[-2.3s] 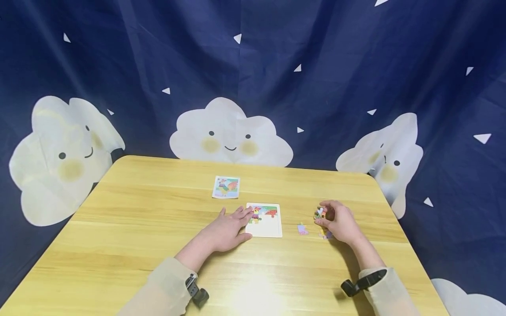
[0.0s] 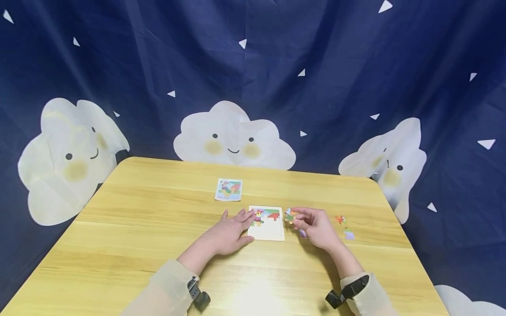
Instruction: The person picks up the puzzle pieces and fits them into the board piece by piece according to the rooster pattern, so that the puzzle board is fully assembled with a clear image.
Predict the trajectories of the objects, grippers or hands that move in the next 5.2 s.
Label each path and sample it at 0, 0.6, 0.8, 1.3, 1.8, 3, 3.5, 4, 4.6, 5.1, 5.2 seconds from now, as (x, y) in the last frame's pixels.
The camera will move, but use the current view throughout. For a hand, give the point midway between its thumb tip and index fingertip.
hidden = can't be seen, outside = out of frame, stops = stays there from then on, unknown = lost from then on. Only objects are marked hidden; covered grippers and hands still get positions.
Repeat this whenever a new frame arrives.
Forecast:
blue and green puzzle piece: (290, 215) (281, 216) (277, 217) (268, 219) stops
right hand: (291, 217) (280, 219) (278, 219) (271, 222) (266, 225) (264, 223) (266, 222) (291, 220) (325, 220) (337, 221) (337, 221)

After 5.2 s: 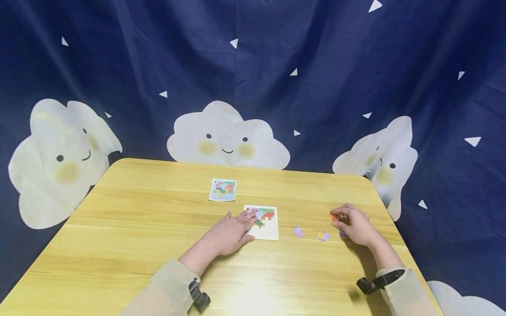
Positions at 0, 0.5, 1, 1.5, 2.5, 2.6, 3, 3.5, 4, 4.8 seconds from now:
red and orange puzzle piece: (334, 218) (335, 218) (334, 219) (328, 216) (296, 215) (294, 216) (285, 217) (275, 219) (268, 220) (267, 219)
right hand: (331, 219) (331, 220) (332, 220) (326, 217) (292, 218) (290, 219) (281, 221) (272, 222) (266, 223) (265, 223)

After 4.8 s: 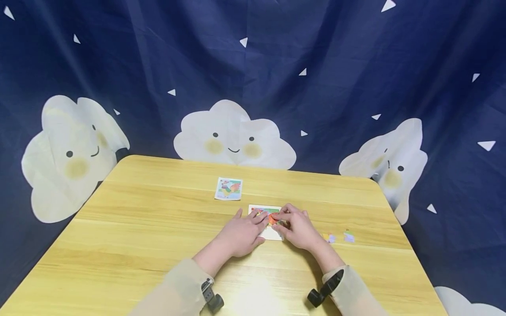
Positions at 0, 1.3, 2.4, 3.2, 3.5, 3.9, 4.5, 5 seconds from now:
purple corner puzzle piece: (304, 233) (304, 233) (304, 233) (304, 233) (304, 232) (305, 231) (303, 231) (290, 227)
left hand: (265, 231) (267, 231) (252, 227) (252, 228) unknown
right hand: (270, 223) (274, 223) (278, 218) (301, 229) (302, 231) (302, 233) (302, 231) (288, 228)

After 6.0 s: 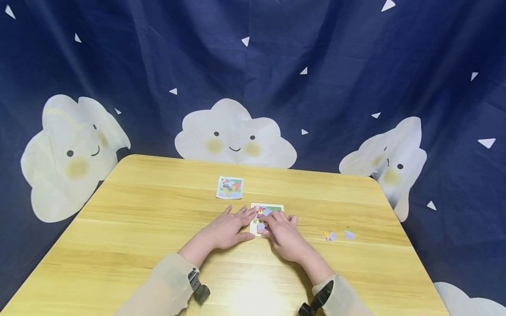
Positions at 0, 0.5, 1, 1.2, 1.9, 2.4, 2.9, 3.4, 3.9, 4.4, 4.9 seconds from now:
right hand: (259, 227) (255, 228) (254, 228) (254, 228) (254, 228) (254, 228) (256, 228) (256, 229) (273, 225) (295, 223) (311, 226)

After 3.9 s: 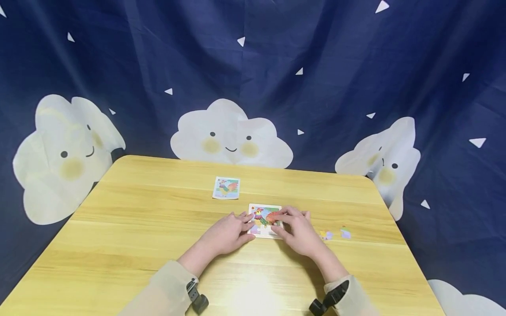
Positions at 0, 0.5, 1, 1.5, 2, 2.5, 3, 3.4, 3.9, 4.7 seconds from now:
yellow and lavender puzzle piece: (326, 235) (326, 235) (326, 235) (326, 235) (326, 235) (326, 236) (326, 235) (324, 234) (317, 230) (303, 228)
right hand: (270, 225) (292, 222) (307, 226) (320, 232) (327, 236) (324, 237) (325, 239) (323, 237) (317, 233) (303, 230)

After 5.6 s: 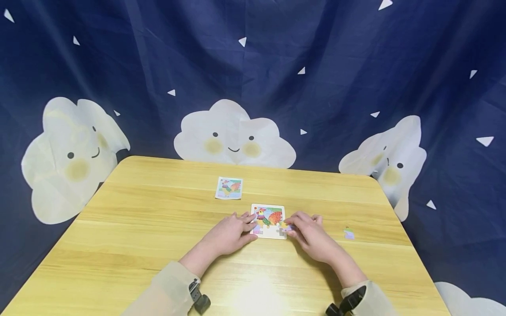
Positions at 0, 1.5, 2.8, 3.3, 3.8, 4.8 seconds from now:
yellow and lavender puzzle piece: (285, 226) (266, 228) stops
right hand: (284, 230) (265, 232) (276, 228) (302, 228) (327, 230) (347, 233)

